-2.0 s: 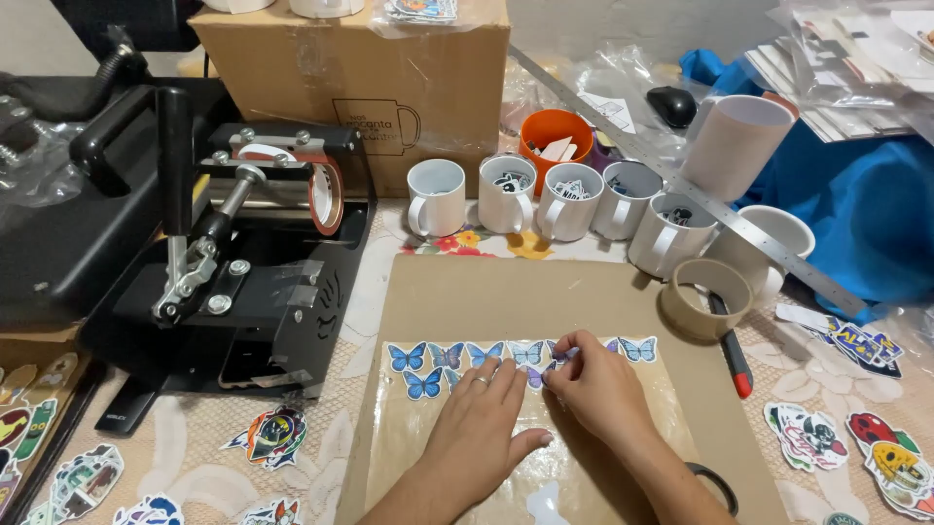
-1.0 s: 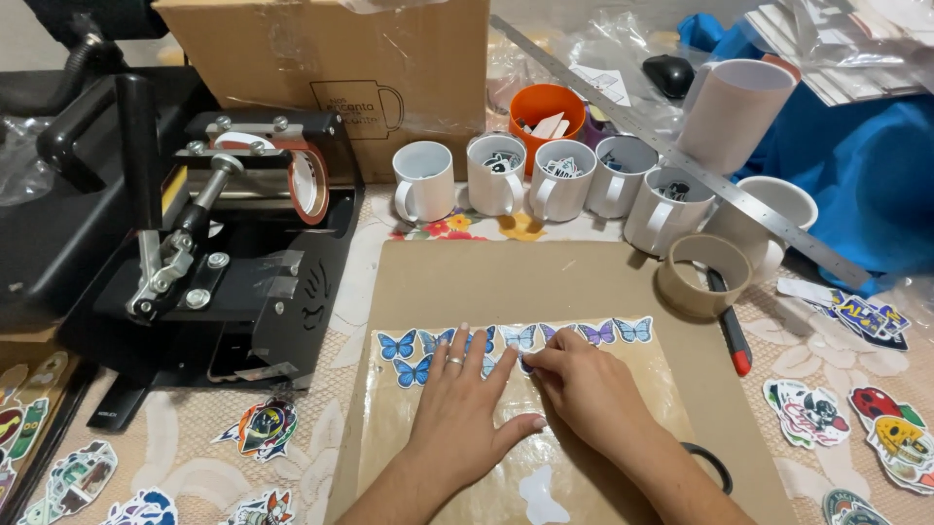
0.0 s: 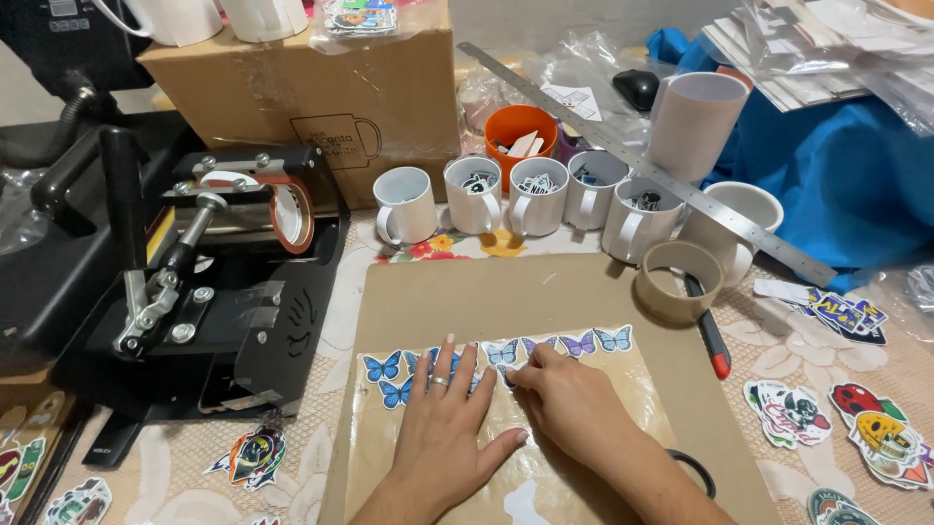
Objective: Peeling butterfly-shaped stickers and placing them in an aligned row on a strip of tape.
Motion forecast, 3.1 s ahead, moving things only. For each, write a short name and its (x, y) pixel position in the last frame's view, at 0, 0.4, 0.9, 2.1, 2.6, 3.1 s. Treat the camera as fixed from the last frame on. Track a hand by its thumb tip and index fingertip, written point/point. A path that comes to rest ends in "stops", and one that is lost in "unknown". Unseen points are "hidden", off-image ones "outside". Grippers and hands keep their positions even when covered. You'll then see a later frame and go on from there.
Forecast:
left hand: (525, 431)/(494, 374) (524, 433)/(494, 374) (526, 433)/(497, 372) (231, 410)/(234, 397) (231, 410)/(234, 408) (263, 518)/(266, 523)
right hand: (518, 385)/(511, 386) (517, 386)/(510, 384) (520, 386)/(511, 384) (525, 389)/(513, 377) (523, 390)/(512, 377) (480, 418)/(470, 389)

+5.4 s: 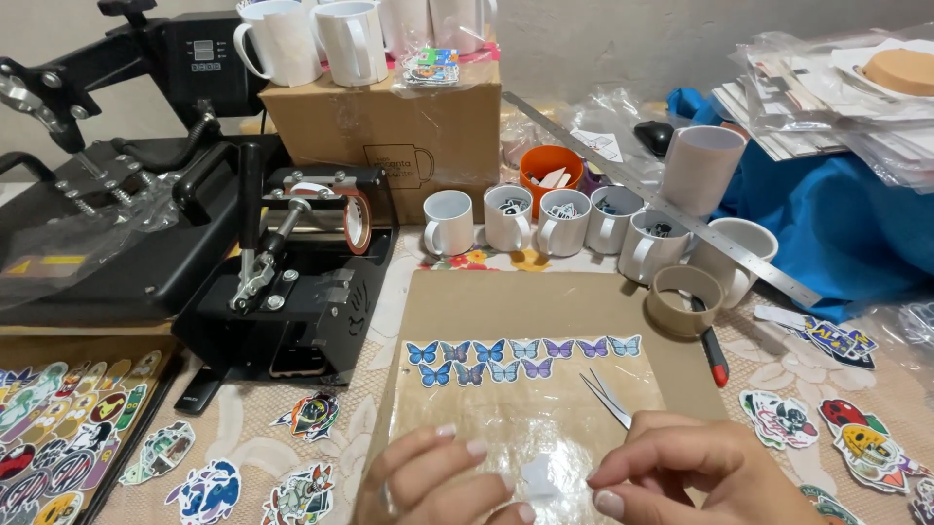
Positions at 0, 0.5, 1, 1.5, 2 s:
small piece of clear tape: hidden (565, 484) (572, 497) (579, 501) (588, 511)
left hand: (528, 511)/(530, 506) (532, 494)/(519, 400) (543, 496)/(545, 487) (551, 514)/(555, 495) outside/(545, 453)
right hand: (599, 500)/(586, 488) (588, 523)/(588, 491) outside/(592, 521) outside/(596, 513) (605, 522)/(612, 512)

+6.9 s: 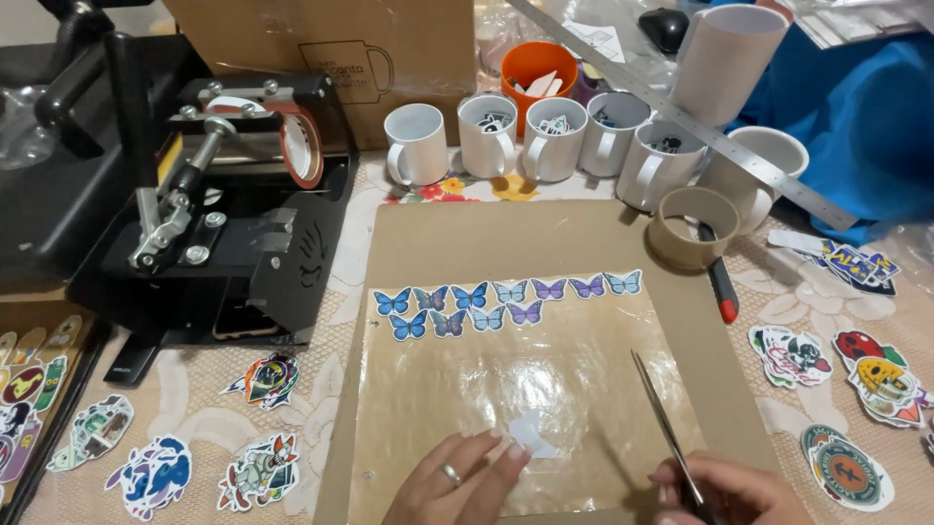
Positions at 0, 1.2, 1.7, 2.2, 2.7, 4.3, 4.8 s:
black-handled scissors: (679, 455) (590, 455) stops
blue butterfly sticker: (530, 436) (561, 449) (565, 441) (569, 387) (560, 325) (559, 315) (565, 315)
left hand: (538, 522)/(516, 444) (550, 473)/(510, 403) (541, 488)/(491, 399) (530, 469)/(462, 361) (558, 394)/(527, 294) (520, 339)/(523, 330) (503, 322)/(507, 312)
right hand: (652, 512)/(654, 463) (572, 445)/(561, 436) (571, 441)/(564, 443) (580, 392)/(583, 375) (570, 322)/(591, 303) (571, 322)/(575, 312) unknown

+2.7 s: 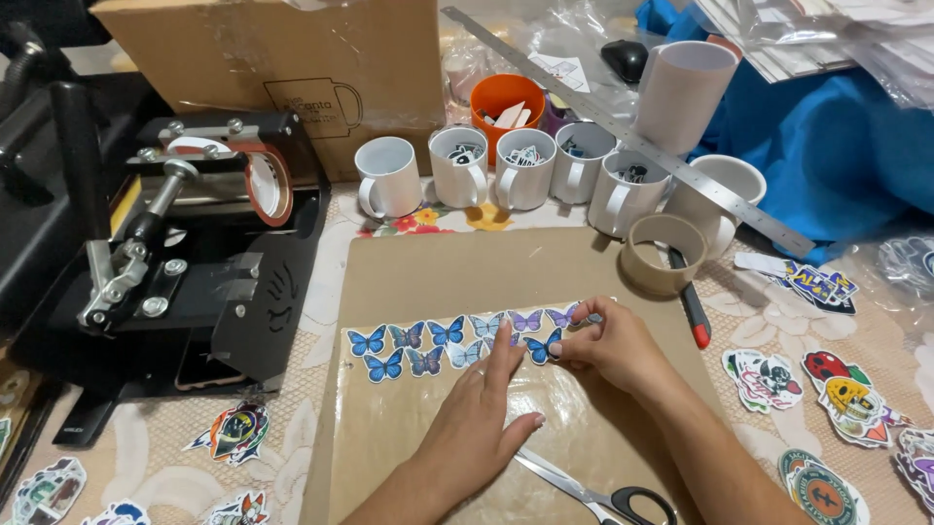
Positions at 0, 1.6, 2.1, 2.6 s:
left hand: (544, 422)/(509, 322) (503, 369)/(506, 359) (486, 352)/(490, 341) (488, 362)/(489, 355)

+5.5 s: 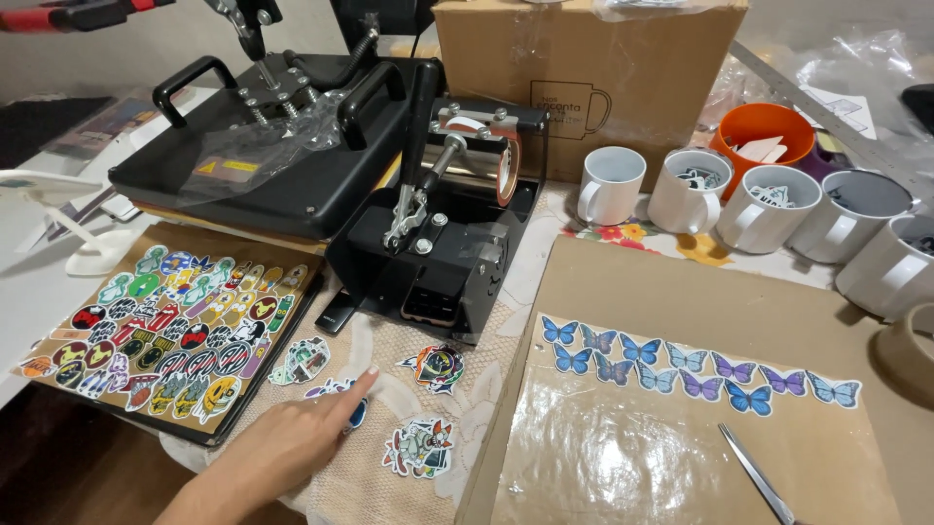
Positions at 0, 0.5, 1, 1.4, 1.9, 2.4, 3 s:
black-handled scissors: hidden hidden outside (849, 507) (849, 507) (849, 507) outside
stack of blue cartoon stickers: (341, 401) (344, 385) (543, 478) (704, 503) (693, 504) (694, 497) (686, 486)
left hand: (317, 434)/(367, 370) (333, 412)/(355, 363) (513, 485)/(476, 379) (683, 500)/(655, 395) (677, 492)/(633, 391) (668, 482)/(674, 465) outside

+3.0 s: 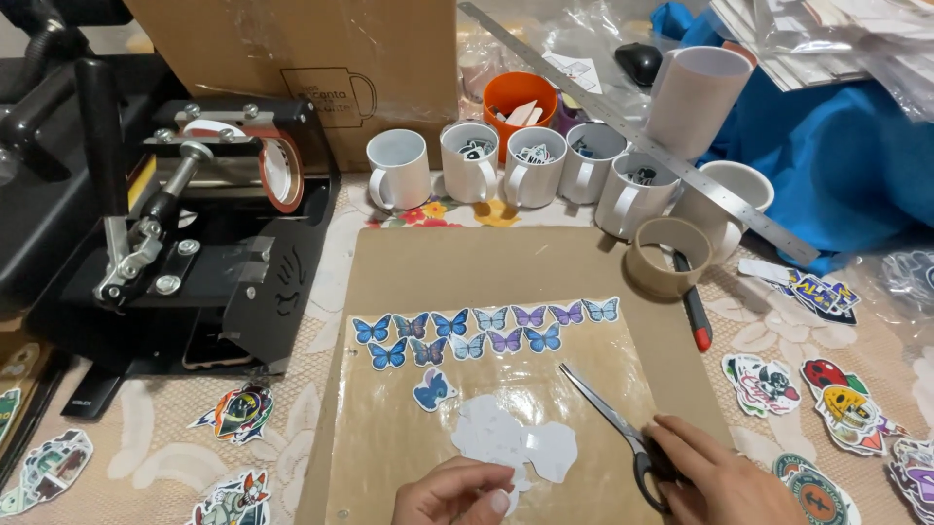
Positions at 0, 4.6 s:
black-handled scissors: (625, 429) (606, 449)
left hand: (506, 491)/(514, 472) (401, 489)/(328, 407)
right hand: (671, 483)/(649, 428) (473, 505)/(476, 460)

